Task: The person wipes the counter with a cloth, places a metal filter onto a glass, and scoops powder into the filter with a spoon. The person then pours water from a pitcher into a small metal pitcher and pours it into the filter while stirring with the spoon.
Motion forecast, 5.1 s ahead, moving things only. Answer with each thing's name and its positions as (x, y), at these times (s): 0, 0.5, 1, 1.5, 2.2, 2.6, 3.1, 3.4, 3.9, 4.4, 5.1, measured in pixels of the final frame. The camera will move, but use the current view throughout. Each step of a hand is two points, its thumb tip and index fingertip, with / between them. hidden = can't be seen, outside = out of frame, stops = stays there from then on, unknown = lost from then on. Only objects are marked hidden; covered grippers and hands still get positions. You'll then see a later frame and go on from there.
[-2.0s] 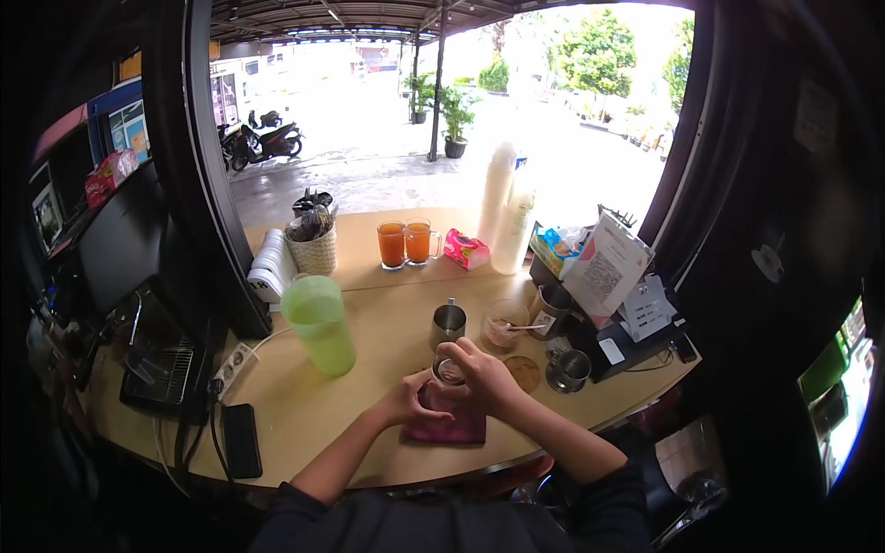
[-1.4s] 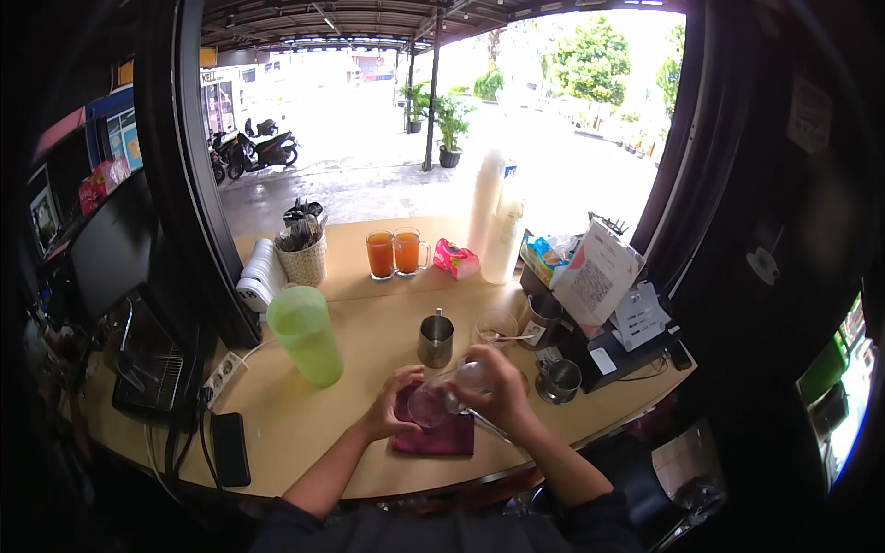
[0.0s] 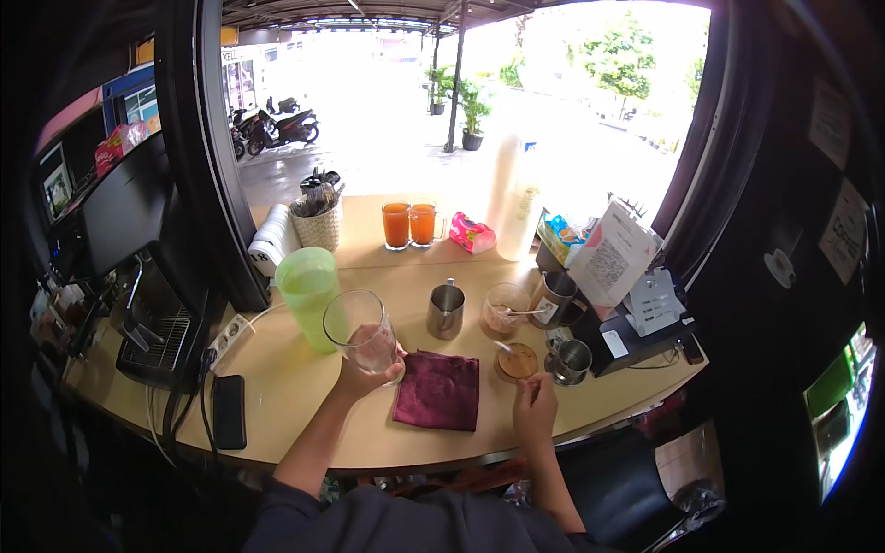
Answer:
tall clear drinking glass: (365, 337) (340, 326) (312, 320) (290, 311) (311, 314) (318, 326) (317, 335) (327, 341) (333, 345) (331, 341) (337, 345)
folded maroon cloth: (437, 390) (437, 390) (417, 390) (319, 411) (369, 366) (373, 332) (379, 286) (371, 270) (362, 270) (363, 267) (367, 265)
metal spoon: (514, 359) (526, 373) stops
left hand: (401, 367)/(387, 334) (377, 361)/(360, 319) (344, 364)/(329, 319) (320, 354)/(310, 313) (339, 346)/(329, 310) (344, 359)/(334, 325) (344, 369)/(337, 334) (346, 374)/(342, 336) stops
right hand: (518, 386)/(524, 387) (485, 386)/(496, 374) (385, 413)/(394, 364) (283, 422)/(301, 379) (343, 360)/(365, 323) (354, 338)/(349, 308) (363, 272)/(375, 257) (346, 265)/(359, 247) (338, 285)/(346, 257) (338, 284)/(344, 257) (344, 266)/(359, 250)

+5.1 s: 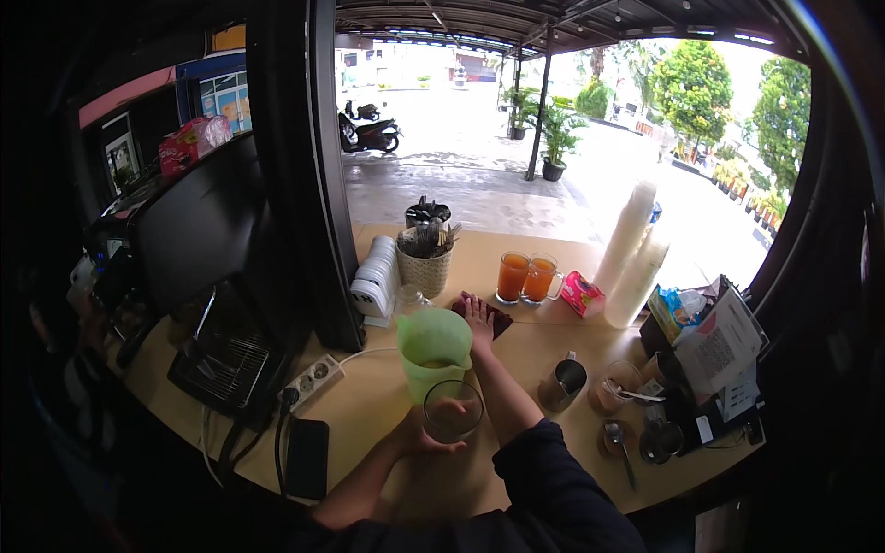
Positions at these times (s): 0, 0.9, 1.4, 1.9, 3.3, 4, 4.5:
tall clear drinking glass: (452, 415) (446, 409) (455, 416) (468, 417) (557, 453) stops
folded maroon cloth: (480, 319) (510, 424) (569, 458) (552, 496) (563, 499) stops
left hand: (459, 445)/(459, 411) (462, 448)/(458, 410) (468, 454)/(465, 416) (485, 458)/(486, 419) (556, 489)/(558, 453) stops
right hand: (451, 315)/(467, 298) (480, 432)/(496, 397) (534, 458)/(559, 425) (507, 512)/(526, 470) (543, 488)/(561, 460) (547, 489)/(564, 459) (658, 444)/(685, 424)

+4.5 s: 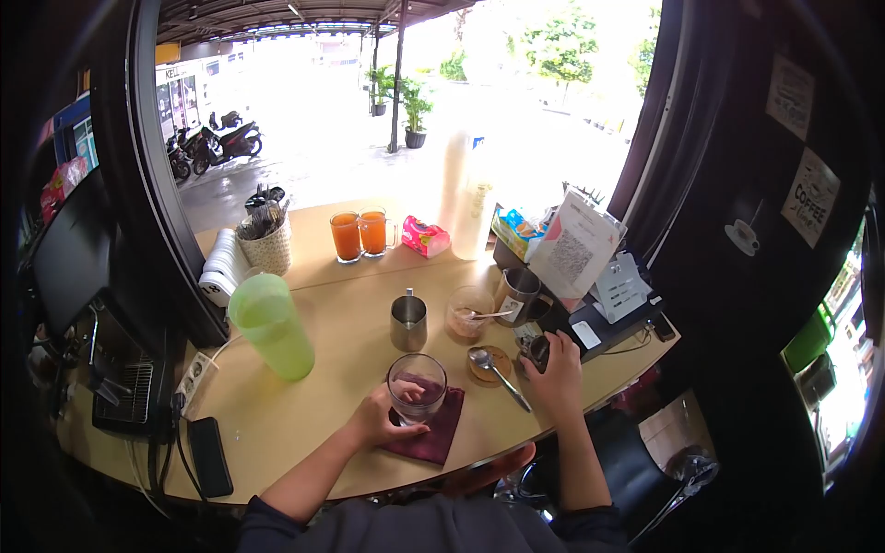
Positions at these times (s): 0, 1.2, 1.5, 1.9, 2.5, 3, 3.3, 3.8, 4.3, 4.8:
tall clear drinking glass: (416, 390) (417, 389) (418, 388) (418, 388) (412, 409) (412, 412) stops
metal coffee filter with handle: (542, 353) (544, 350) (543, 350) (527, 342) (415, 363) (413, 370) (414, 371) (417, 362) stops
right hand: (531, 359)/(553, 332) (533, 357)/(562, 328) (533, 358)/(561, 328) (515, 351)/(548, 307) (397, 391)/(417, 315) (400, 399)/(417, 323) (402, 401)/(428, 324) (512, 324)/(526, 314) (492, 299)/(492, 304) (488, 299)/(492, 304)

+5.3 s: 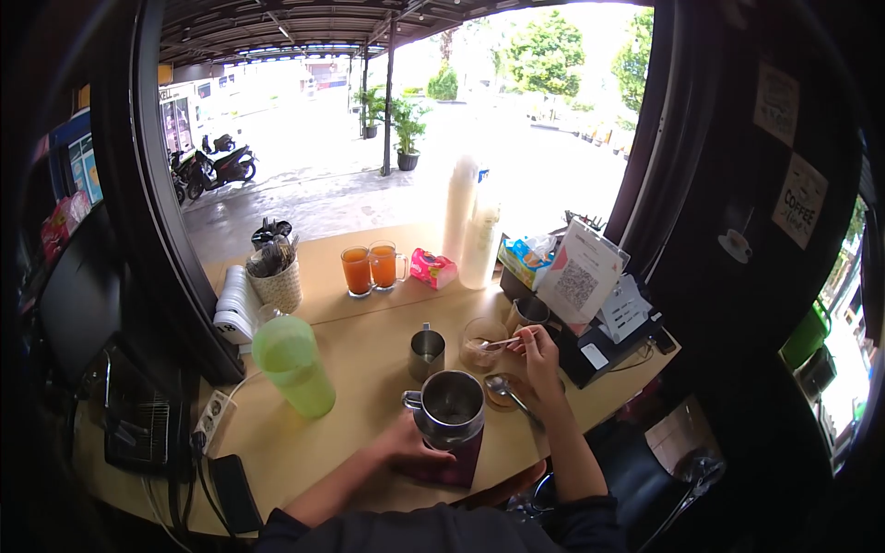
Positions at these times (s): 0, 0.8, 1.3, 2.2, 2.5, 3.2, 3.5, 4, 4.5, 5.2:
metal spoon: (502, 343) (512, 331) (480, 361) (444, 377) (445, 373) (476, 349) (504, 337) (496, 332) (498, 333) (519, 325)
right hand: (525, 329)/(518, 335) (581, 329)/(565, 332) (594, 358)/(572, 362) (523, 401)/(518, 396) (525, 400)/(519, 396) (570, 379)/(558, 377) (545, 329)/(539, 333) (505, 329)/(510, 333) (514, 326)/(511, 333) (580, 328)/(566, 334)

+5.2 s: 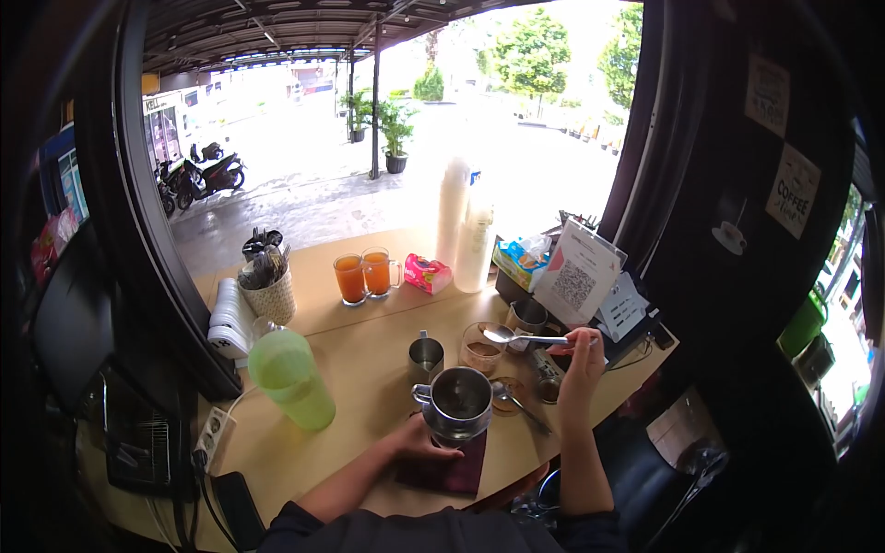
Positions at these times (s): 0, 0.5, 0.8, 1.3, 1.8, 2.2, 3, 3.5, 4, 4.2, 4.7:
metal spoon: (526, 337) (515, 382) (502, 400) (495, 409) (497, 406) (495, 403) (501, 348) (499, 346) (505, 343) (513, 346) (509, 419)
right hand: (581, 331)/(568, 338) (592, 356)/(575, 364) (554, 385)/(542, 388) (552, 410)/(538, 403) (547, 416)/(538, 405) (548, 408)/(537, 402) (523, 335)/(521, 340) (517, 331)/(517, 339) (517, 346)/(522, 347) (535, 355)/(540, 355) (567, 455)/(558, 435)

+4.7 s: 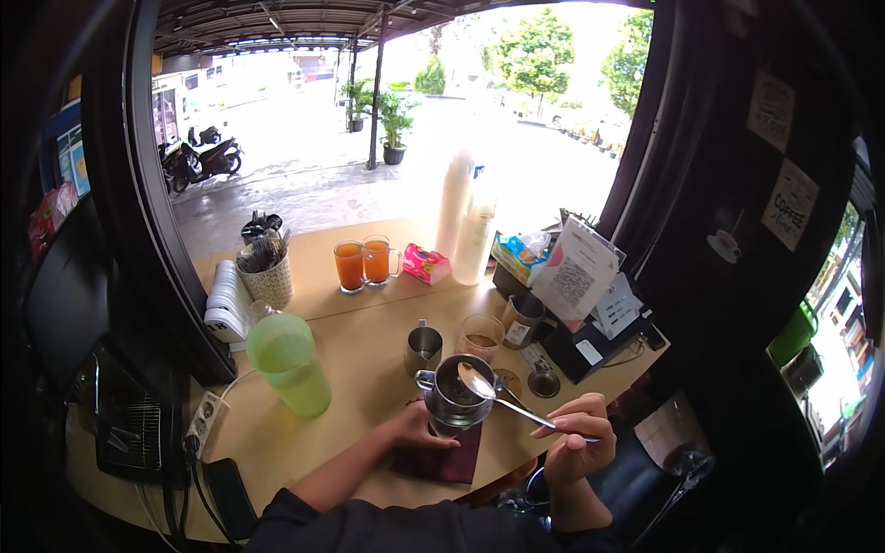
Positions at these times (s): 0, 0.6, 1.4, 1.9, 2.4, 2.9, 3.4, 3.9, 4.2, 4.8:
metal spoon: (513, 395) (513, 395) (513, 395) (513, 395) (513, 395) (513, 395) (517, 400) (519, 399) (521, 396) (556, 389)
metal spoon: (514, 406) (513, 394) (504, 393) (536, 380) (500, 339) stops
small steel pitcher: (423, 348) (423, 348) (423, 348) (423, 348) (423, 348) (423, 348) (423, 348) (426, 347) (421, 345) (424, 312)
left hand: (455, 445)/(456, 426) (456, 444)/(456, 427) (457, 444)/(460, 425) (455, 443)/(456, 426) (456, 445)/(459, 424) (444, 447)/(450, 421) (411, 366)/(390, 345) (433, 380)/(418, 338) (434, 372)/(416, 336) (438, 343)/(414, 290)
right hand: (573, 441)/(562, 422) (569, 399)/(552, 397) (557, 382)/(541, 387) (609, 385)/(586, 380) (517, 341)/(514, 340) (530, 369)/(530, 365) (525, 418)/(538, 407) (531, 418)/(535, 409) (534, 417)/(536, 411) (576, 412)/(574, 409)

